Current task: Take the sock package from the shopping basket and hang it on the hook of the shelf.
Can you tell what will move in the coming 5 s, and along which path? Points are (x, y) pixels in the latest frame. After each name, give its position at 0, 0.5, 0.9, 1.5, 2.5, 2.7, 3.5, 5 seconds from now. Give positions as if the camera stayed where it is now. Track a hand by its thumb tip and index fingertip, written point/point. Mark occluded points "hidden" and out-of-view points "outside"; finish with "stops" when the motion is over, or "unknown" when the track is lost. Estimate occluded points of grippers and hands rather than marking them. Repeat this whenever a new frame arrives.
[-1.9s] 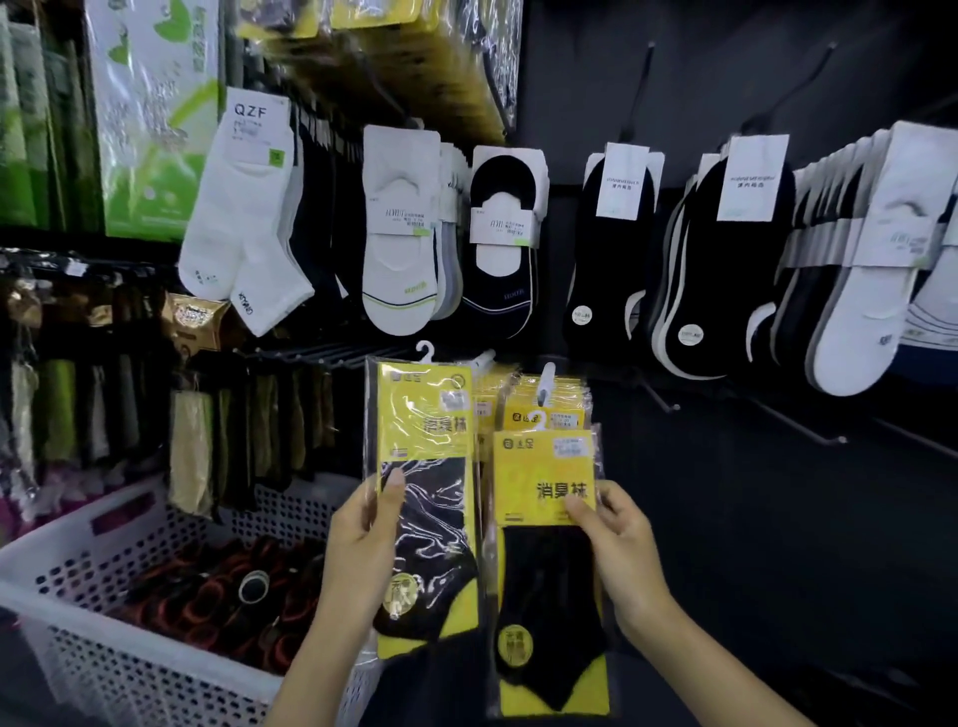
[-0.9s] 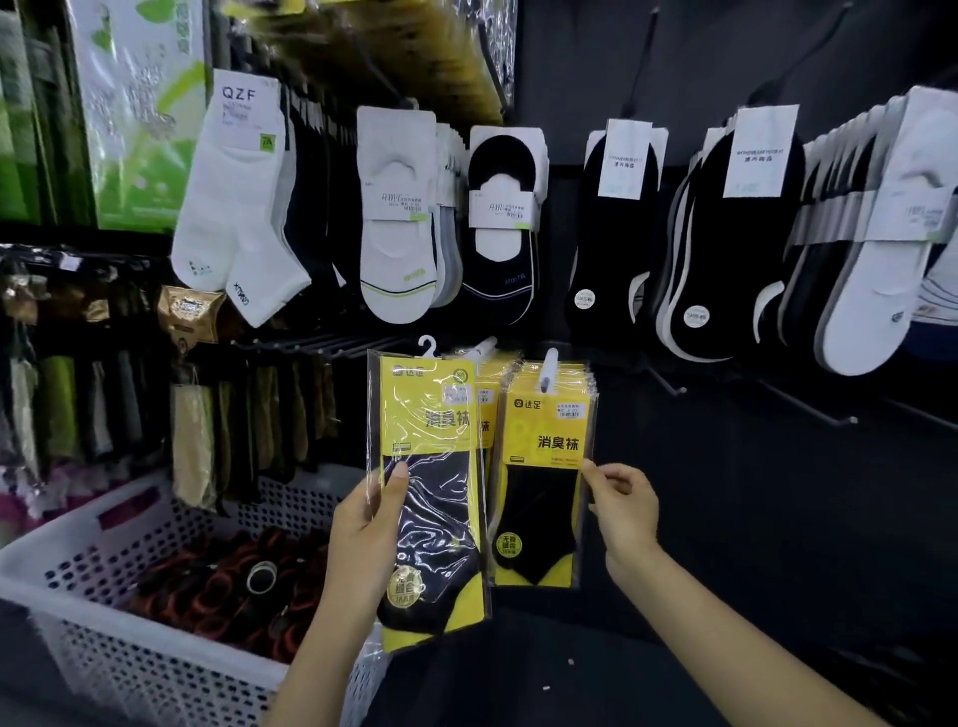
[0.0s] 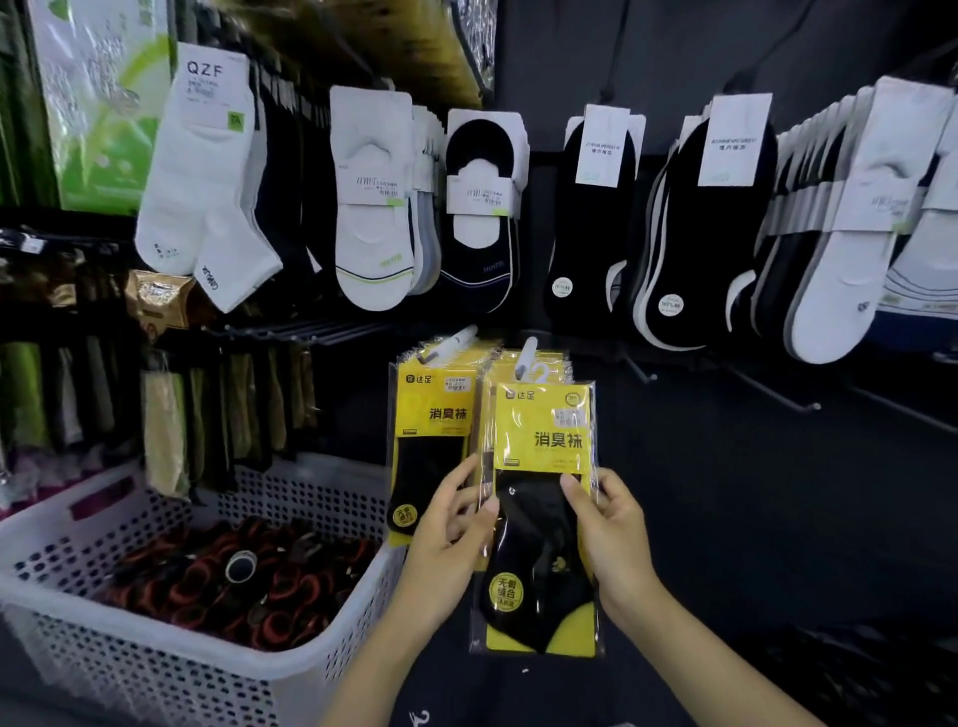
black sock pack, small yellow emblem: (539, 517) (526, 464) (532, 441) outside outside outside (549, 678) (531, 431)
left hand: (497, 502)/(481, 451) (500, 444)/(478, 414) (521, 433)/(486, 401) (486, 624)/(472, 600) outside outside (549, 604)/(550, 596) (517, 559)/(492, 521)
right hand: (562, 475)/(557, 476) (535, 439)/(530, 431) (541, 424)/(536, 415) (567, 601)/(565, 599) outside outside (603, 599)/(598, 596) (578, 536)/(586, 513)

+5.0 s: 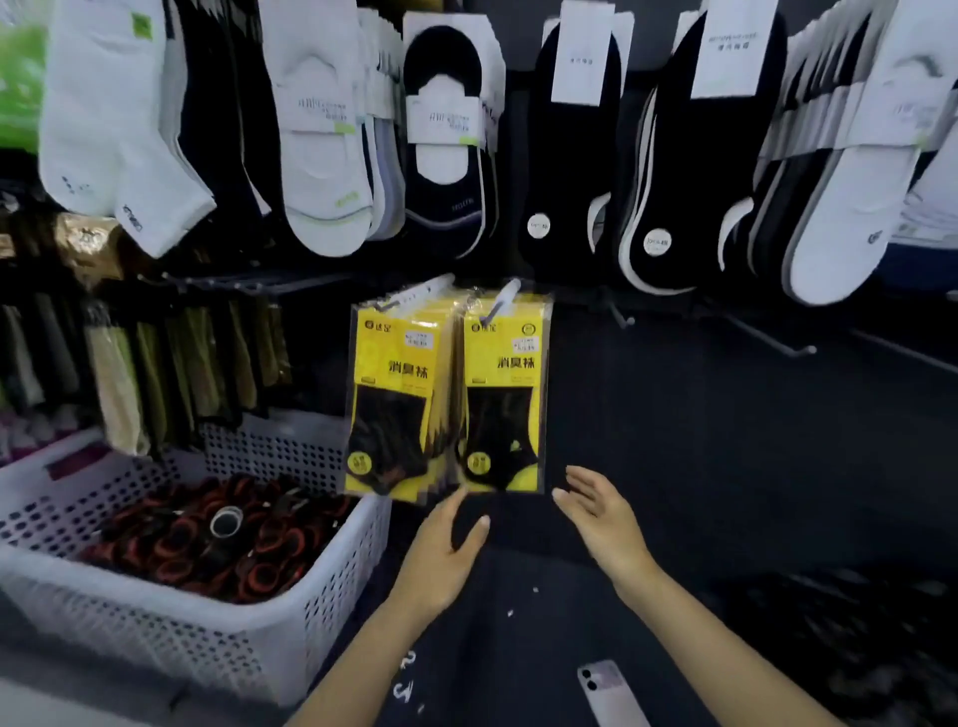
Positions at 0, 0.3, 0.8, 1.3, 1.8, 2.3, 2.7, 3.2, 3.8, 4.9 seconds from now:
black sock pack, red logo: outside outside outside outside outside (476, 521) (420, 484) (349, 446) (374, 424) hidden
black sock pack, red logo: hidden hidden hidden hidden hidden hidden hidden (303, 443) (216, 436) (400, 448)
black sock pack, white lettering: hidden hidden outside outside outside (421, 566) (335, 501) (254, 441) (146, 443) (207, 456)
left hand: (489, 513)/(466, 475) outside outside outside outside (455, 522)/(426, 508) (390, 462)/(384, 452) (275, 402)/(288, 435) (158, 393)/(143, 470) (133, 386)/(96, 456)
right hand: (553, 490)/(563, 466) outside outside outside outside (570, 580)/(613, 525) (458, 421)/(470, 408) (411, 388)/(430, 369) (422, 394)/(431, 393) (420, 365)/(453, 352)

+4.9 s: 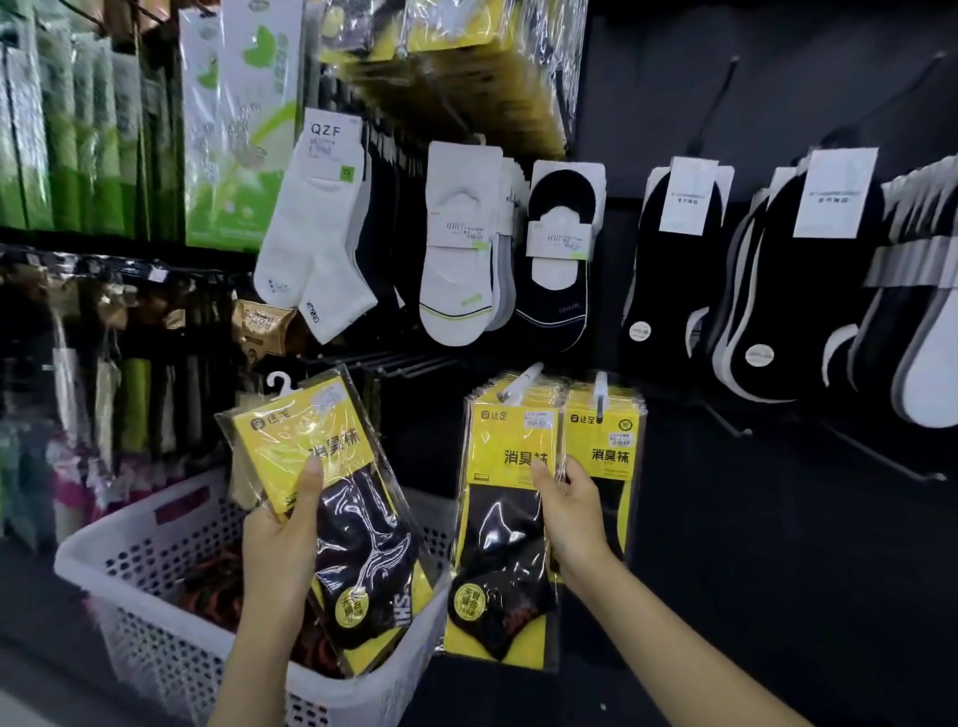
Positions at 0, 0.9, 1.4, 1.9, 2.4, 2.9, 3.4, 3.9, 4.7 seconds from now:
black sock pack, red logo: (506, 532) (528, 487) stops
black sock pack, white lettering: (337, 522) (492, 590) (594, 552) (583, 512) (547, 535) stops
grey sock pack, small black logo: outside outside outside outside outside outside outside outside (608, 607)
left hand: (319, 458)/(279, 517) (508, 521)/(509, 519) (573, 532)/(554, 492) (578, 554)/(547, 521) outside outside outside outside (590, 565)/(568, 532)
right hand: (535, 455)/(558, 443) (532, 510)/(522, 502) (626, 476)/(620, 477) (642, 521)/(648, 520) outside outside outside outside (610, 533)/(609, 522)

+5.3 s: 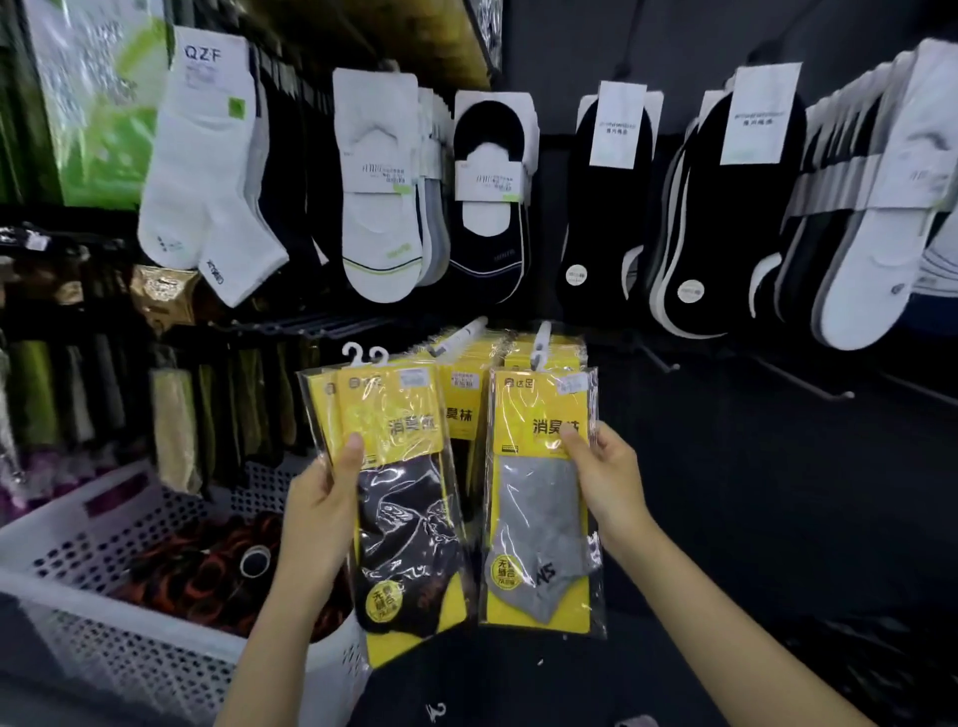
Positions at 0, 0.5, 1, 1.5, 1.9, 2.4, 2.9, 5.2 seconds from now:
grey sock pack, small black logo: (542, 502) (539, 453) (555, 409) hidden hidden hidden hidden hidden
black sock pack, orange lettering: (401, 510) (407, 509) (468, 534) (549, 507) (537, 472) (538, 455) hidden hidden
yellow pack of plain black socks: (341, 487) (346, 494) (414, 503) (420, 508) (423, 499) (448, 534) (545, 509) (498, 519)
left hand: (358, 438)/(335, 498) (359, 436)/(358, 497) (447, 454)/(454, 460) (379, 439)/(365, 503) (393, 443)/(399, 500) (411, 449)/(440, 456) (495, 476)/(494, 443) unknown
right hand: (563, 423)/(554, 425) (563, 414)/(571, 419) (499, 457)/(504, 434) (576, 416)/(564, 407) (560, 402)/(554, 404) (540, 446)/(537, 445) (574, 440)/(566, 439) unknown

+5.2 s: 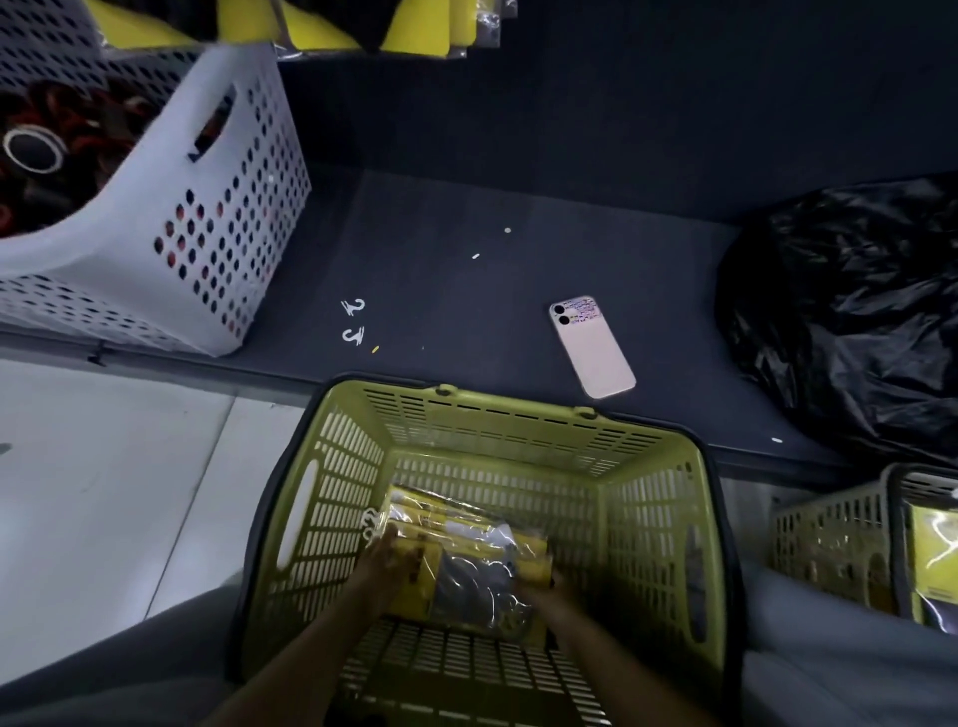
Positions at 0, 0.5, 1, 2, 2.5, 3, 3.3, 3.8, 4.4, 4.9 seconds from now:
grey SNRG sock pack: (467, 588) (470, 589) (471, 566) (367, 283) hidden hidden hidden outside hidden hidden
yellow pack of plain white socks: hidden hidden hidden (495, 74) outside outside outside outside outside outside

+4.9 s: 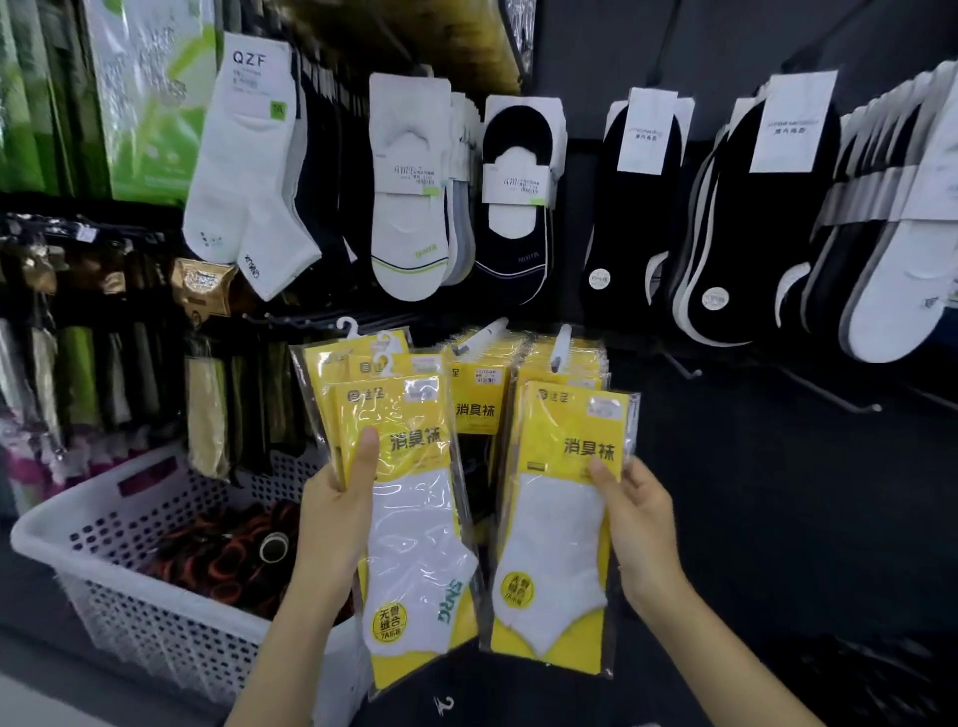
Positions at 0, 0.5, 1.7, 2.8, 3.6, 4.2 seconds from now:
yellow pack of plain white socks: (558, 525) (549, 474) (523, 473) hidden hidden hidden
white sock pack, green lettering: (407, 528) (407, 527) (587, 520) (566, 474) hidden hidden
grey SNRG sock pack: (382, 367) (381, 370) (433, 521) (470, 542) (554, 503) (546, 482)
yellow pack of charcoal socks: (319, 397) (308, 399) (351, 417) (404, 444) (395, 486) (444, 513)
left hand: (375, 428)/(343, 500) (361, 424)/(333, 491) (390, 438)/(364, 503) (459, 458)/(464, 491) (367, 433)/(344, 502) (422, 453)/(397, 531)
right hand: (591, 459)/(582, 449) (572, 438)/(577, 453) (614, 441)/(613, 437) (508, 474)/(515, 472) (579, 441)/(583, 443) (574, 456)/(601, 459)

